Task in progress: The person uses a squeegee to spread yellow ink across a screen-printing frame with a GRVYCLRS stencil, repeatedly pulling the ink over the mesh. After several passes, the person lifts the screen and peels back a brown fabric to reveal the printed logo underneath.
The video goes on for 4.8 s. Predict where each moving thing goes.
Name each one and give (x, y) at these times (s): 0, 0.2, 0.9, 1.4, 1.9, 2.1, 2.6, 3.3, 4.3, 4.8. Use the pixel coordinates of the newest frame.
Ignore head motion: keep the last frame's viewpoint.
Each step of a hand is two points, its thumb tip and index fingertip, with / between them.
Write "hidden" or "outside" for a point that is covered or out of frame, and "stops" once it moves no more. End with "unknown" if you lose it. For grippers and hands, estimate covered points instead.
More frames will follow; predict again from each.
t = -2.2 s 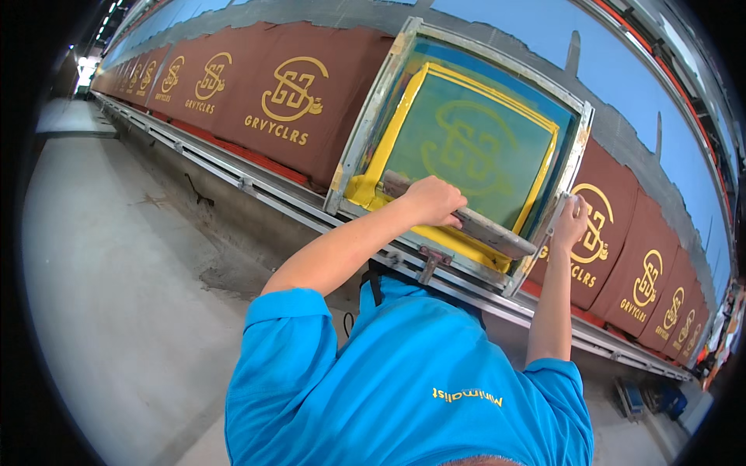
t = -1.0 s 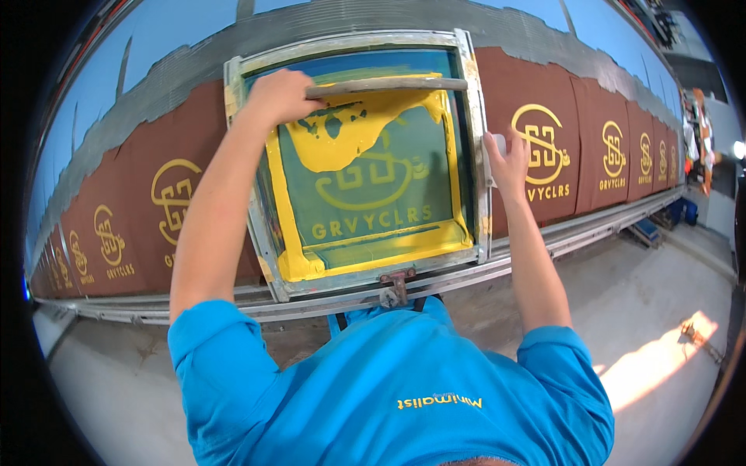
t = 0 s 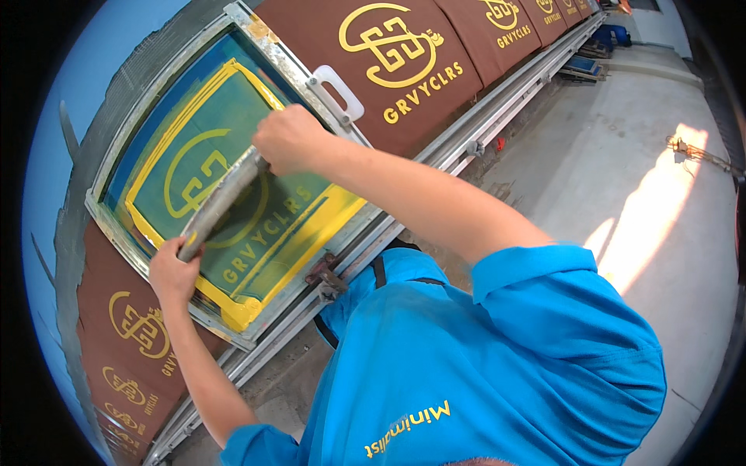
gray ink-stained squeegee: (221, 200) (278, 255) (287, 270) (182, 145) (240, 214) (300, 270) (317, 282) (200, 369) (103, 289) (106, 273)
metal screen-printing frame with logo stencil: (227, 186) (227, 186) (227, 186) (227, 186) (227, 186) (227, 186) (252, 175) (187, 283) (188, 271) (185, 268)
left hand: (199, 249)/(183, 241) (252, 303)/(233, 288) (260, 319)/(240, 305) (159, 197)/(146, 204) (211, 265)/(202, 256) (267, 319)/(254, 301) (317, 302)/(305, 285) (208, 378)/(193, 371) (107, 296)/(96, 289) (103, 303)/(101, 301)
right hand: (280, 163)/(278, 151) (328, 216)/(321, 209) (345, 228)/(335, 224) (226, 111)/(235, 87) (297, 171)/(287, 159) (354, 234)/(340, 229) (345, 78)/(348, 64) (197, 251)/(203, 228) (179, 245)/(182, 221) (123, 249)/(116, 234)

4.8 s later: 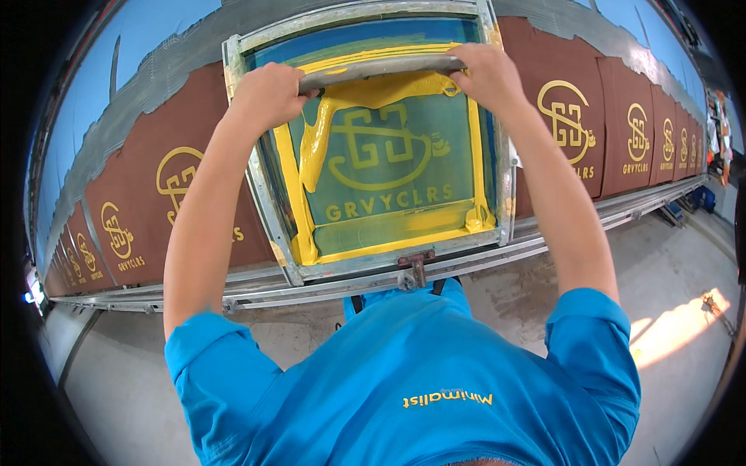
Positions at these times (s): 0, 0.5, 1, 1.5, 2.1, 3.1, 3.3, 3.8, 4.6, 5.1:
gray ink-stained squeegee: (379, 68) (376, 63) (416, 242) (426, 321) (349, 67) (429, 287) (438, 314) (374, 357) (435, 225) (436, 112)
metal screen-printing frame with logo stencil: (377, 149) (377, 149) (377, 149) (377, 149) (377, 149) (377, 149) (394, 162) (360, 181) (398, 157) (430, 201)
left hand: (308, 91)/(297, 88) (328, 83)/(298, 80) (363, 263)/(354, 245) (368, 342)/(365, 326) (294, 98)/(272, 96) (370, 309)/(365, 295) (403, 334)/(393, 317) (361, 363)/(351, 357) (428, 247)/(402, 226) (421, 126)/(405, 104)
right hand: (449, 75)/(453, 57) (441, 63)/(453, 54) (469, 238)/(470, 230) (484, 314)/(479, 309) (419, 62)/(433, 48) (481, 284)/(486, 274) (528, 255)/(536, 238) (523, 212)/(530, 189) (523, 132)/(532, 120) (543, 163)/(552, 151)

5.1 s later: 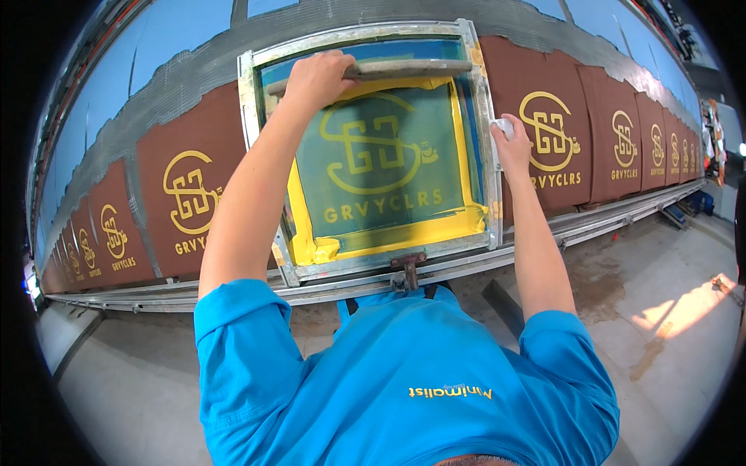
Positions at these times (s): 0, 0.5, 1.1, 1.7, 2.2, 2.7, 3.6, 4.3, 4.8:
gray ink-stained squeegee: (371, 71) (383, 78) (379, 136) (381, 228) (391, 103) (385, 77) (385, 207) (364, 189) (367, 216)
metal screen-printing frame with logo stencil: (373, 151) (378, 151) (378, 151) (378, 151) (378, 151) (378, 151) (378, 151) (347, 127) (362, 152)
left hand: (358, 82)/(346, 67) (321, 103)/(298, 101) (319, 159)/(304, 146) (325, 255)/(319, 226) (339, 126)/(313, 124) (323, 102)/(297, 97) (344, 233)/(335, 211) (364, 200)/(346, 189) (375, 230)/(357, 210)
right hand: (492, 126)/(503, 117) (445, 86)/(455, 62) (463, 139)/(455, 122) (441, 230)/(436, 209) (457, 108)/(458, 97) (459, 83)/(466, 74) (447, 155)/(456, 139) (472, 79)/(478, 75) (484, 120)/(494, 114)

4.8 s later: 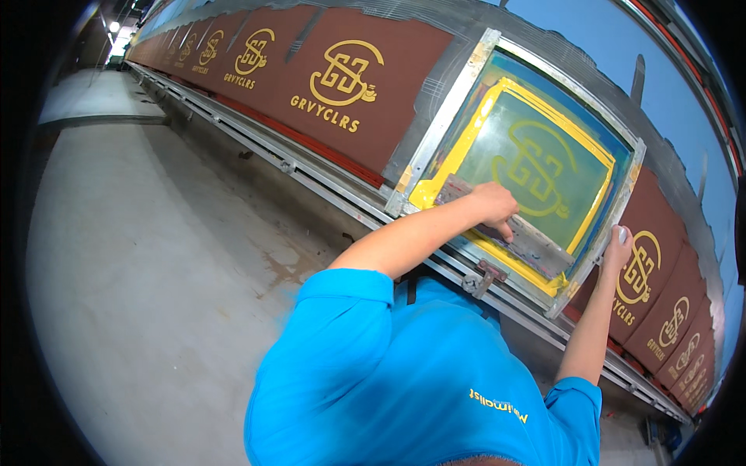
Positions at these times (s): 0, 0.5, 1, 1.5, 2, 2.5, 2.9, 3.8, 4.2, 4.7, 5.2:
gray ink-stained squeegee: (507, 227) (560, 122) (569, 91) (566, 75) (541, 149) (489, 261) (523, 198) (558, 107) (509, 230) (479, 279) (363, 199)
metal screen-printing frame with logo stencil: (525, 175) (512, 153) (508, 154) (508, 154) (508, 154) (508, 154) (508, 154) (508, 154) (508, 154) (501, 169) (449, 129)
left hand: (507, 242)/(501, 216) (560, 135)/(549, 108) (518, 67)/(521, 57) (536, 63)/(519, 48) (507, 135)/(496, 120) (430, 243)/(448, 227) (475, 185)/(461, 166) (525, 93)/(511, 79) (460, 209)/(463, 193) (457, 284)/(468, 274) (356, 206)/(348, 186)
right hand: (617, 226)/(623, 227) (612, 198)/(621, 200) (606, 128)/(627, 120) (599, 106)/(605, 101) (572, 181)/(579, 173) (523, 294)/(530, 281) (567, 242)/(573, 232) (588, 130)/(602, 135) (545, 263)/(549, 254) (610, 237)/(610, 234) (542, 178)/(554, 176)

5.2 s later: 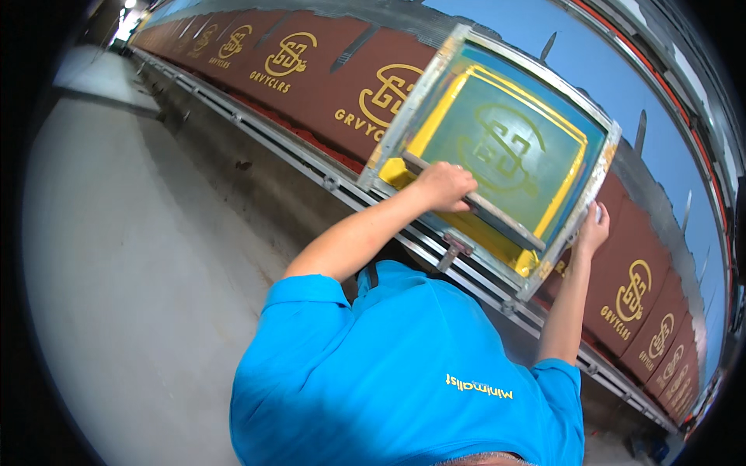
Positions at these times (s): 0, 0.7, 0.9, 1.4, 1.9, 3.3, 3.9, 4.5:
gray ink-stained squeegee: (476, 203) (550, 227) (565, 223) (601, 137) (607, 134) (552, 279) (598, 131) (577, 191)
metal screen-printing frame with logo stencil: (499, 157) (537, 193) (540, 188) stops
left hand: (465, 209)/(464, 190) (550, 235)/(540, 212) (568, 230)/(553, 207) (595, 137)/(597, 126) (590, 122)/(584, 113) (516, 267)/(528, 249) (580, 120)/(567, 104) (556, 177)/(550, 162)
right hand: (593, 203)/(597, 203) (622, 233)/(628, 235) (627, 231)/(632, 231) (625, 221)/(630, 222) (625, 167)/(631, 164) (574, 308)/(578, 299) (613, 154)/(623, 156) (594, 217)/(602, 213)

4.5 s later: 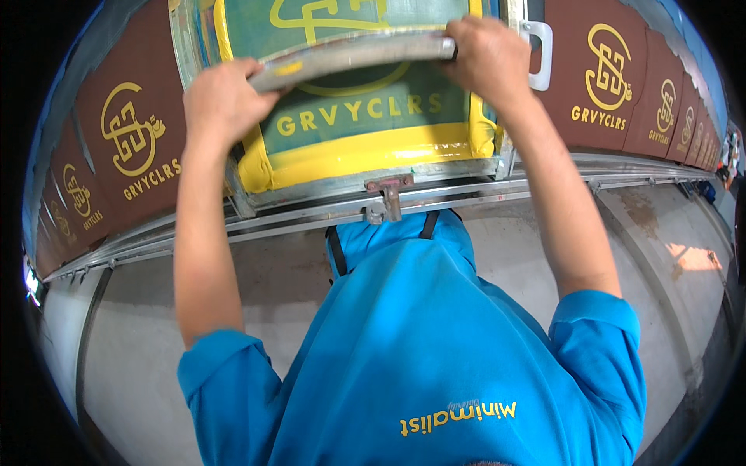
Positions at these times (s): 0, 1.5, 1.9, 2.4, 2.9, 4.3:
gray ink-stained squeegee: (352, 54) (331, 206) (352, 173) outside outside (388, 273)
metal screen-printing frame with logo stencil: (344, 49) (333, 71) (349, 51) (339, 57) (349, 45) (349, 45)
left hand: (284, 86)/(259, 73) (339, 221)/(297, 200) (362, 195)/(320, 162) outside outside (319, 306)/(297, 279)
right hand: (440, 58)/(451, 39) (539, 49)/(543, 41) (537, 44)/(556, 38) (528, 22)/(549, 18) outside (486, 268)/(474, 258)

